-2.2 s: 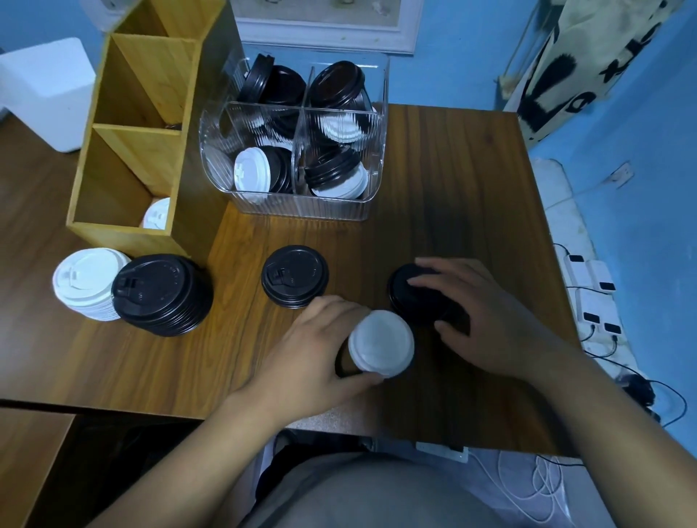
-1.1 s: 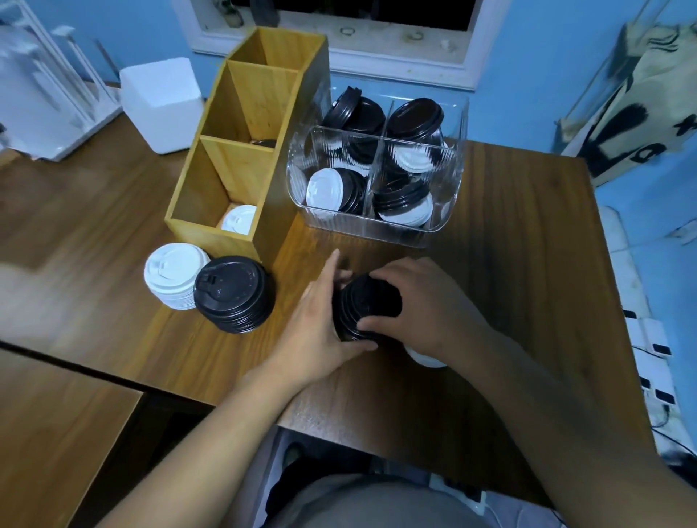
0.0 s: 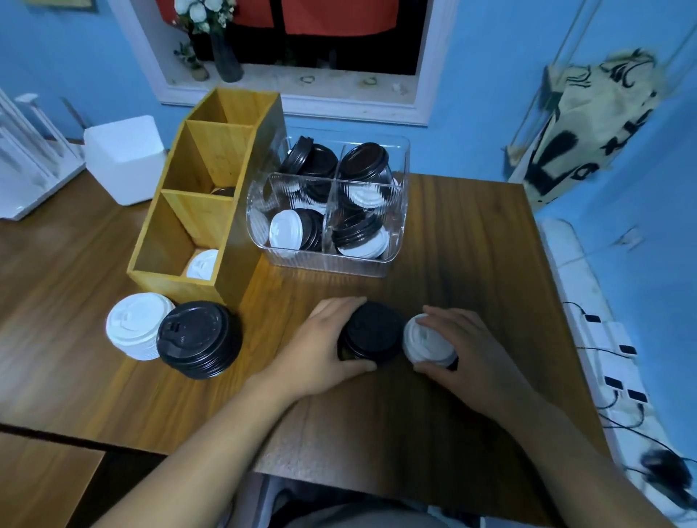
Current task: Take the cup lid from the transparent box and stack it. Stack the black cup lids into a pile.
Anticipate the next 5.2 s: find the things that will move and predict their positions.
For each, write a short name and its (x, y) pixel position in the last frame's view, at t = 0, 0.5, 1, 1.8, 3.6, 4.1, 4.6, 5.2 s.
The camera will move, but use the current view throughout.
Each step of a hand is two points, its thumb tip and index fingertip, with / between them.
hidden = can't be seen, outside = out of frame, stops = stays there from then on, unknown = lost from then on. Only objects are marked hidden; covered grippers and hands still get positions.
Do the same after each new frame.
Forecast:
stack of black cup lids: (371, 332) (364, 316) stops
bunch of black cup lids: (356, 230) (356, 230) (342, 230) (345, 216) (349, 431) (337, 411) (346, 410) (352, 411)
white cup lid: (285, 233) (285, 233) hidden hidden hidden hidden (275, 466) (285, 404)
nested black cup lids: (310, 230) (310, 230) (320, 231) (310, 208) hidden hidden (280, 462) (291, 410)
left hand: (377, 368)/(363, 297) (318, 268)/(309, 232) (307, 244)/(306, 220) (305, 237)/(304, 185) unknown
right hand: (414, 365)/(416, 314) (371, 259)/(365, 237) (334, 247)/(341, 221) (335, 233)/(340, 203) (322, 458)/(339, 412) (307, 441)/(333, 396) (328, 448)/(351, 399) (341, 456)/(349, 399)

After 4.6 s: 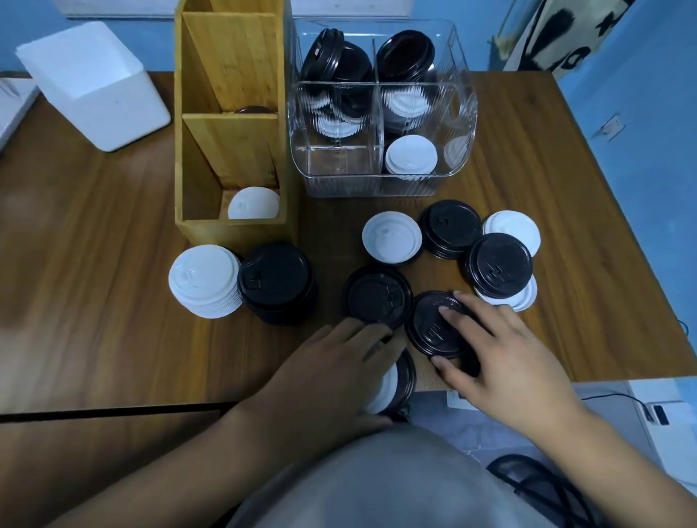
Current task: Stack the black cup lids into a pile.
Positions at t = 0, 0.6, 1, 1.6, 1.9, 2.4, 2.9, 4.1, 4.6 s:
bunch of black cup lids: (440, 324) (449, 325) (449, 335) (470, 341) (478, 336) (441, 338) (436, 338) (457, 341) (455, 345)
white cup lid: (381, 386) (367, 332) (312, 359) (295, 354) stops
nested black cup lids: (401, 381) (392, 334) (374, 334) (400, 339) (403, 340) (401, 343) hidden hidden hidden
short stack of black cup lids: (498, 265) (498, 265) (498, 265) (498, 265) (498, 265) (498, 265) (498, 265) (470, 333) (458, 335)
left hand: (390, 411)/(394, 338) (395, 376)/(382, 294) (347, 398)/(321, 320) (425, 374)/(384, 298) (389, 367)/(403, 295) (424, 373)/(406, 298) (411, 367)/(407, 310) (469, 370)/(421, 289) (463, 373)/(434, 305)
right hand: (440, 359)/(448, 313) (454, 363)/(448, 313) (447, 367)/(442, 303) (462, 374)/(468, 312) (474, 373)/(477, 310) (429, 372)/(434, 311) (435, 375)/(427, 308) (475, 366)/(460, 300) (457, 367)/(445, 300)

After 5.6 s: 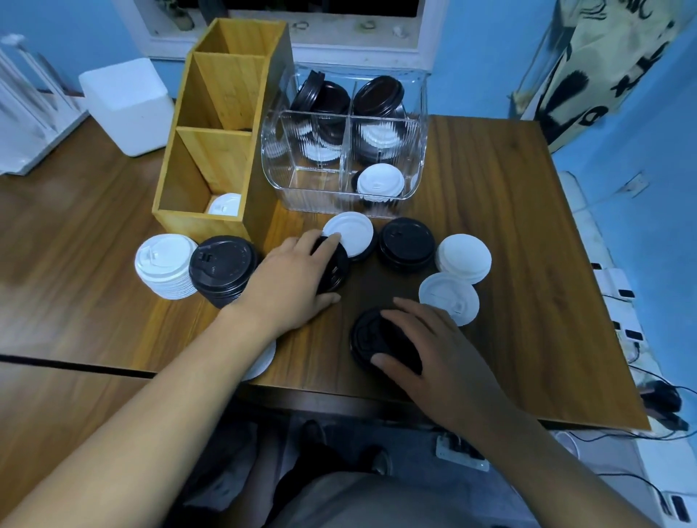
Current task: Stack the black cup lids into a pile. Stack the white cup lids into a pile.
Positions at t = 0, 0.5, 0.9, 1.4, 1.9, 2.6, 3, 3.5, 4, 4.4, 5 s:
white cup lid: (257, 360) (257, 360) (257, 360) (257, 360) (257, 360) (257, 360) (257, 360) (257, 360) (254, 357) (361, 329) (442, 327)
black cup lid: (328, 265) (376, 337) (389, 339) (379, 343) (377, 340) (383, 341) (381, 340) (387, 336) hidden hidden hidden
white cup lid: (449, 298) (449, 298) (449, 298) (449, 298) (449, 298) (449, 298) (449, 298) (449, 298) (443, 309) (505, 337) (521, 346)
left hand: (341, 299)/(337, 230) (406, 390)/(369, 290) (380, 381)/(358, 289) (378, 376)/(362, 300) (383, 375)/(361, 297) (384, 376)/(367, 313) (385, 378)/(371, 311) (379, 373)/(360, 306) (251, 396)/(271, 335) (385, 359)/(377, 289) (462, 361)/(465, 287)
right hand: (377, 354)/(383, 309) (376, 356)/(388, 292) (387, 375)/(382, 301) (377, 374)/(372, 307) (369, 360)/(375, 308) (375, 362)/(369, 308) (377, 369)/(367, 304) (384, 364)/(377, 311) (462, 341)/(458, 331) (525, 355)/(545, 326) (514, 376)/(507, 310)

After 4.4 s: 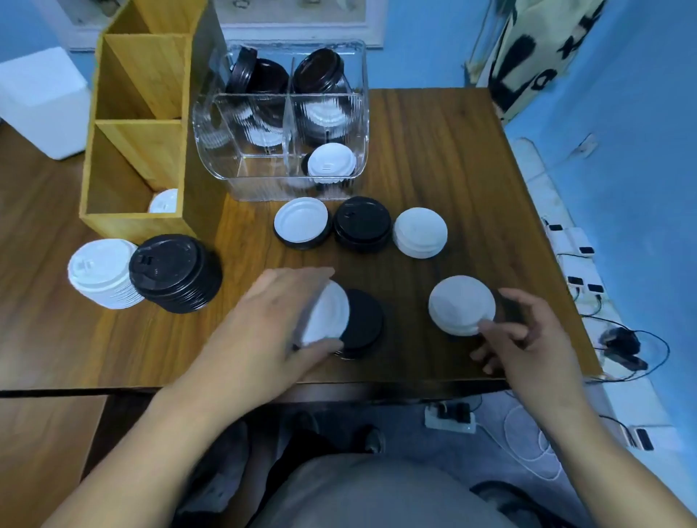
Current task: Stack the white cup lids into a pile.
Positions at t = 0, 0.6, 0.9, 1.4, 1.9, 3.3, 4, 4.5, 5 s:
white cup lid: (323, 315) (418, 301) (442, 292) (484, 314) (480, 318) (474, 316) (442, 221) (416, 227) hidden
white cup lid: (462, 305) (475, 311) (472, 316) (481, 322) (474, 323) (469, 320) hidden hidden hidden
black cup lid: (305, 244) (305, 244) (305, 244) (305, 244) (305, 244) (305, 244) (323, 236) (307, 244) hidden
left hand: (342, 341)/(330, 272) (424, 334)/(422, 260) (449, 329)/(440, 256) (484, 357)/(477, 265) (464, 349)/(466, 272) (467, 336)/(462, 295) (343, 247)/(333, 209) (322, 239)/(289, 197) (321, 251)/(293, 198)
right hand: (482, 320)/(500, 289) (476, 341)/(463, 278) (461, 351)/(472, 270) (480, 341)/(484, 277) (466, 346)/(463, 286) (455, 341)/(455, 287) (428, 249)/(430, 189) (402, 240)/(401, 202) (402, 242)/(405, 197)

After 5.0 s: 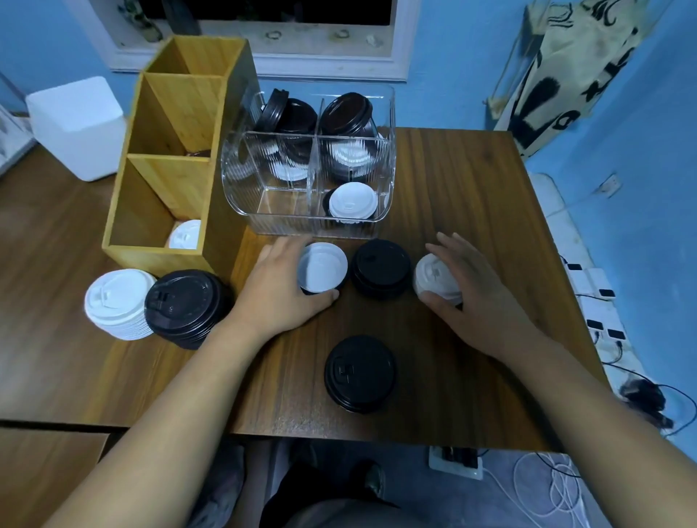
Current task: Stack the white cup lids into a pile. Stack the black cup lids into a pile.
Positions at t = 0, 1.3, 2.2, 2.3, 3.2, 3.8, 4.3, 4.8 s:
white cup lid: (321, 267) (455, 273) hidden hidden hidden hidden hidden hidden
black cup lid: hidden (328, 277) (354, 284) (379, 300) (385, 337) (361, 368) (351, 364) hidden
left hand: (338, 295)/(313, 238) (348, 297)/(313, 242) (368, 322)/(342, 239) (384, 339)/(360, 250) (344, 419)/(327, 321) (361, 417)/(344, 329) (356, 401)/(339, 329) (367, 404)/(344, 324)
right hand: (423, 294)/(429, 245) (443, 290)/(451, 241) (410, 294)/(417, 244) (400, 312)/(397, 265) (377, 374)/(386, 290) (344, 396)/(355, 328) (334, 396)/(345, 326) (340, 358)/(350, 308)

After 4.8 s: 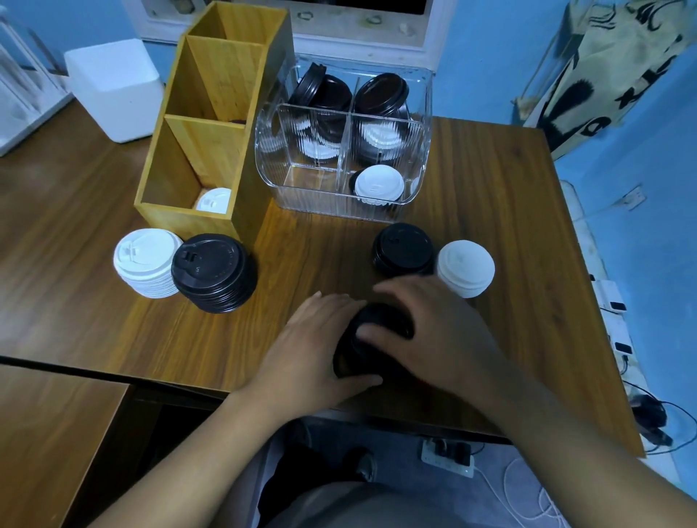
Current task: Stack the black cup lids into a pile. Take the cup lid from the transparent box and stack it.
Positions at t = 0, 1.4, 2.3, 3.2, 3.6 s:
small stack of white cup lids: (465, 268) (465, 268) (396, 269) (379, 262) (379, 262)
stack of black cup lids: (403, 251) (360, 291) (340, 249) (310, 244) (310, 244)
bunch of black cup lids: (376, 340) (351, 307) hidden hidden hidden
white and black cup lid bunch: (379, 185) (379, 185) (379, 185) (379, 185) (363, 180)
bunch of black cup lids: (308, 85) (308, 85) (308, 85) (308, 85) (328, 89)
left hand: (381, 380)/(364, 301) (366, 330)/(346, 251) (358, 279)/(330, 214) (330, 220)/(322, 163) (312, 89)/(311, 43)
right hand: (362, 330)/(373, 285) (344, 306)/(343, 256) (384, 292)/(388, 238) (359, 187)/(365, 169) (350, 182)/(371, 176)

